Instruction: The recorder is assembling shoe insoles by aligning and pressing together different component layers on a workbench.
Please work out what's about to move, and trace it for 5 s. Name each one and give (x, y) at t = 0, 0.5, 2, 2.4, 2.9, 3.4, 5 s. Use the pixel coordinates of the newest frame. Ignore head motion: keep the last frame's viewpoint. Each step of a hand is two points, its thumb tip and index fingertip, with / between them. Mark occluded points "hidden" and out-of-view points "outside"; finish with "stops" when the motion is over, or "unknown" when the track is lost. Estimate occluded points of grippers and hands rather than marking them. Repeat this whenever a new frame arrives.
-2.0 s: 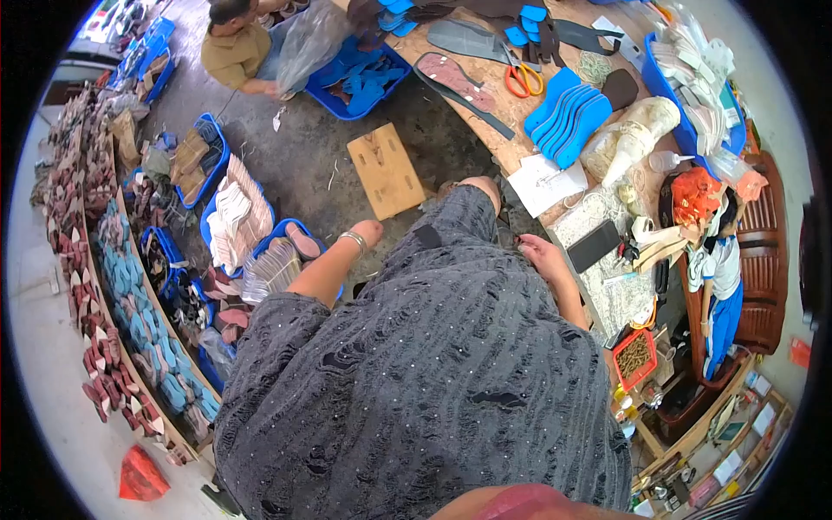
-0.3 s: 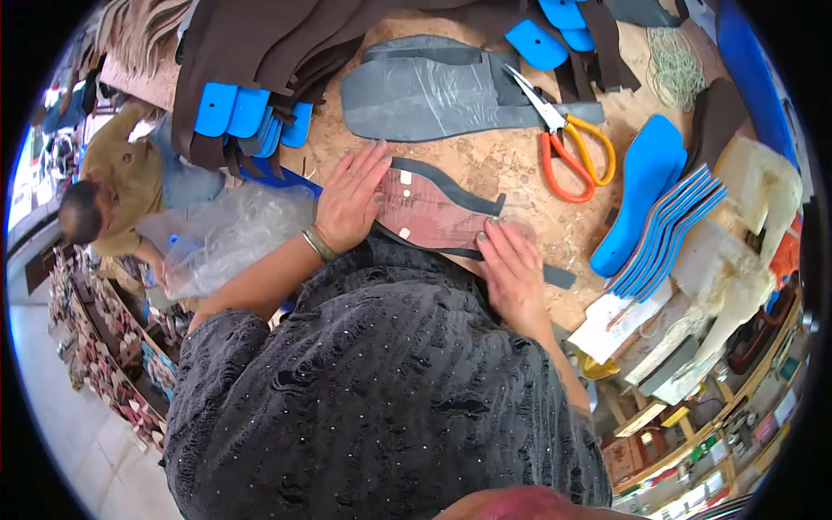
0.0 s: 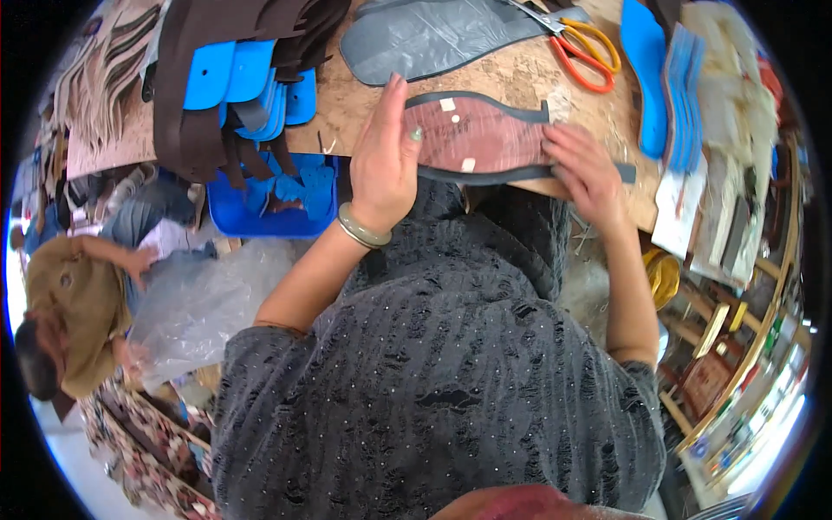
pink and blue insole board: (478, 138) (470, 120) (509, 114) (514, 88) (496, 200) (466, 187) outside
gray and brown insole cover with strap: (484, 174) (466, 158) (480, 161) (487, 131) (510, 20) outside outside
left hand: (411, 137)/(404, 92) (423, 175)/(434, 168) (489, 111)/(500, 82) (481, 76)/(495, 52) (551, 117)/(535, 91) (487, 67)/(499, 64) (291, 174)/(305, 114)
right hand: (556, 171)/(548, 142) (520, 153)/(508, 116) (537, 154)/(525, 122) (543, 105)/(537, 79) (553, 126)/(556, 76) (534, 87)/(514, 45) outside

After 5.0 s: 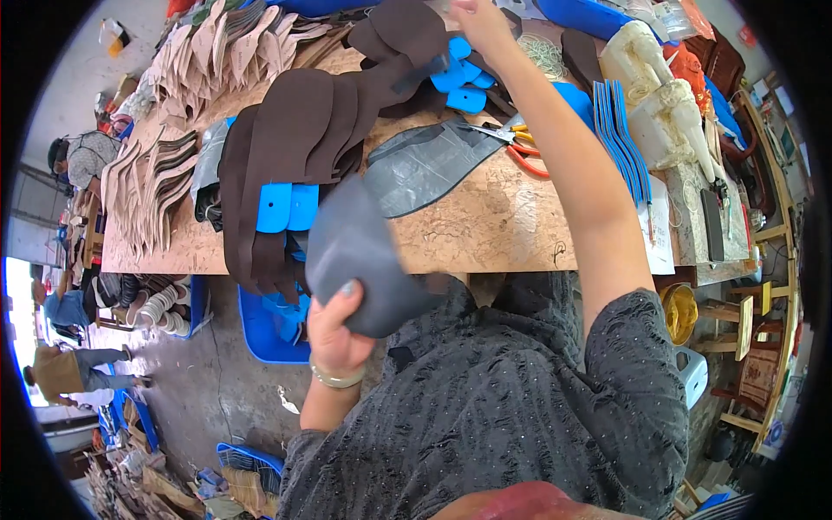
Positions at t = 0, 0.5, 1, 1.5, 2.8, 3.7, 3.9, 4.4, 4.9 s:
gray and brown insole cover with strap: (360, 260) (414, 228) (499, 223) (487, 254) (478, 285) (510, 278) (521, 274) (519, 275) (489, 279)
pink and blue insole board: hidden hidden hidden hidden (477, 253) (504, 257) (510, 253) (514, 254) (484, 249)
left hand: (350, 278)/(355, 235) (393, 230)/(418, 209) (430, 217)/(429, 183) (431, 264)/(437, 235) (414, 269)/(406, 232) (488, 282)/(500, 228) (485, 278)/(500, 236) (480, 279)/(500, 240) (439, 258)/(439, 235)
right hand: (473, 17)/(464, 8) (536, 282)/(516, 261) (581, 267)/(567, 261) (647, 169)/(653, 167) (537, 274)/(523, 239) (539, 269)/(525, 235) (569, 255)/(565, 214) (567, 260)/(564, 226) (542, 262)/(533, 231)

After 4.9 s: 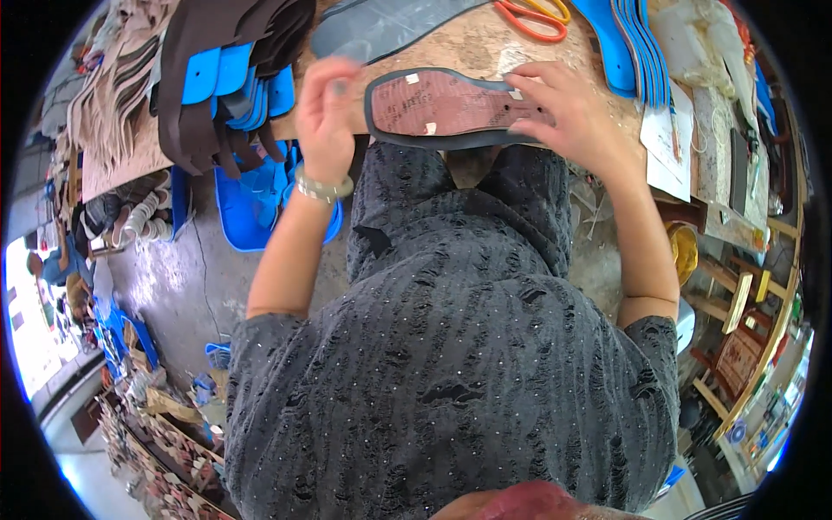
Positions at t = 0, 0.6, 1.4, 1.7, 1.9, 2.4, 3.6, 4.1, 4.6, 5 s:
gray and brown insole cover with strap: (455, 140) (379, 169) (370, 63) (330, 90) (308, 59) (408, 150) (329, 9) outside outside outside
pink and blue insole board: (449, 105) (396, 129) (456, 91) (447, 123) (431, 111) (423, 66) (424, 149) (391, 110) (480, 38) outside
gray and brown insole cover with strap: hidden hidden hidden hidden hidden hidden hidden hidden (194, 63) (166, 169)
left hand: (387, 111)/(388, 85) (396, 144)/(421, 125) (452, 164)/(441, 86) (427, 141)/(436, 62) (400, 105)/(402, 45) (402, 97)/(418, 73) (429, 51)/(416, 45) (377, 13)/(383, 5) (166, 135)/(171, 88) (148, 228)/(153, 178)
right hand: (523, 126)/(511, 87) (442, 165)/(415, 137) (498, 139)/(481, 104) (505, 181)/(481, 139) (495, 163)/(476, 133) (492, 108)/(482, 83) (461, 39)/(445, 10) (417, 1)/outside outside outside

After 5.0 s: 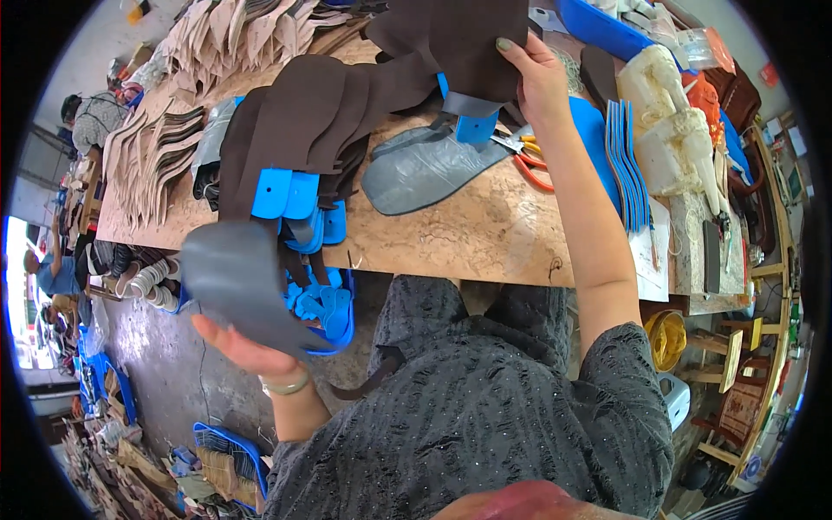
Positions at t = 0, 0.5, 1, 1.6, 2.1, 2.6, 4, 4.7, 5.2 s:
gray and brown insole cover with strap: (476, 47) (431, 14) (425, 42) (425, 42) (425, 42) hidden hidden hidden hidden
pink and blue insole board: (476, 125) (457, 68) (443, 70) (443, 70) (443, 70) hidden hidden hidden hidden
gray and brown insole cover with strap: (244, 283) (369, 261) (405, 272) (458, 230) (479, 250) (472, 248) (472, 248) (465, 279) (483, 275)
pink and blue insole board: hidden hidden hidden hidden hidden (660, 158) (484, 267) (467, 246) (480, 248)
left hand: (201, 321)/(218, 281) (331, 282)/(351, 235) (375, 277)/(390, 235) (399, 227)/(395, 191) (416, 251)/(425, 223) (415, 250)/(404, 219) (406, 301)/(401, 284) (417, 273)/(392, 238) (464, 276)/(451, 211)
right hand: (499, 44)/(494, 29) (466, 5)/outside (485, 96)/(477, 95) (538, 259)/(530, 255) (639, 180)/(643, 176) (666, 191)/(656, 179) (533, 314)/(535, 273) (529, 265)/(514, 228) (527, 263)/(513, 227)

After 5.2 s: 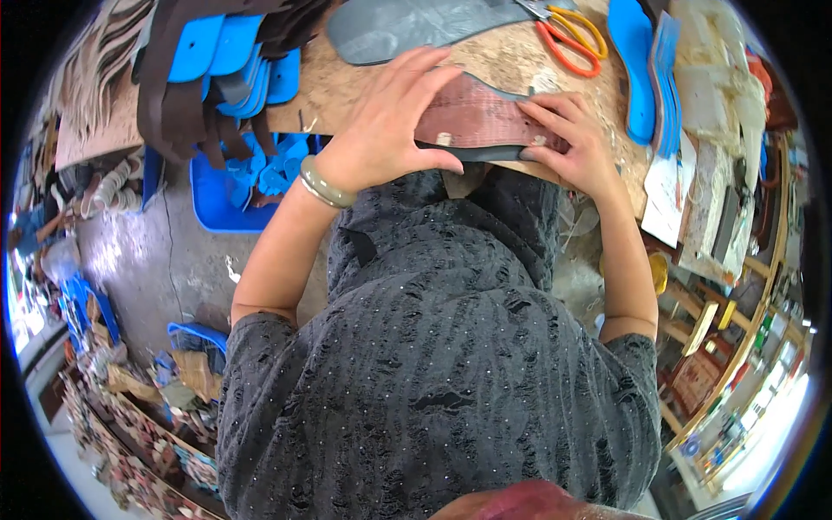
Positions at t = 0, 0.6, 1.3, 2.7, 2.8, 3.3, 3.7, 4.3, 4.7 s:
gray and brown insole cover with strap: (478, 153) (503, 153) (446, 149) (491, 77) (477, 66) hidden hidden hidden hidden
pink and blue insole board: (478, 118) (499, 124) (450, 107) (472, 158) (448, 125) outside hidden hidden hidden
left hand: (452, 149)/(447, 64) (452, 148)/(482, 98) (374, 147)/(389, 150) (407, 102)/(430, 67) (362, 79)/(395, 42) (370, 75)/(374, 48) (381, 91)/(376, 63) (325, 49)/(318, 36) (358, 41)/(342, 16)
right hand: (533, 151)/(524, 104) (567, 153)/(567, 112) (496, 145)/(485, 100) (502, 197)/(488, 167) (522, 201)/(510, 175) outside outside (417, 36)/(413, 22) (412, 66)/(398, 45)

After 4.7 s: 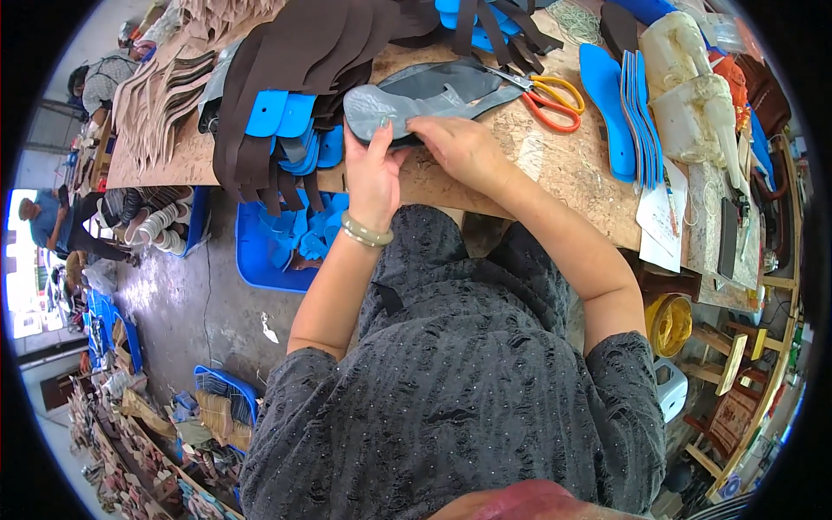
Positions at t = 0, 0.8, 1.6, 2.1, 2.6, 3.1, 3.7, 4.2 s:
gray insole cover stack with shiny streak: (410, 112) (430, 177) (458, 174) (462, 186) (447, 209) (551, 198) (556, 283) (626, 264)
left hand: (384, 123)/(372, 103) (393, 155)/(392, 115) (427, 183)/(421, 115) (441, 190)/(429, 117) (449, 157)/(457, 138) (520, 180)/(540, 154) (592, 148)/(594, 124) (598, 200)/(606, 168)
right hand: (425, 142)/(414, 126) (480, 154)/(480, 126) (450, 168)/(439, 157) (457, 166)/(447, 157) (487, 166)/(475, 158) (543, 163)/(530, 156) (602, 260)/(595, 275) (583, 286)/(580, 223)

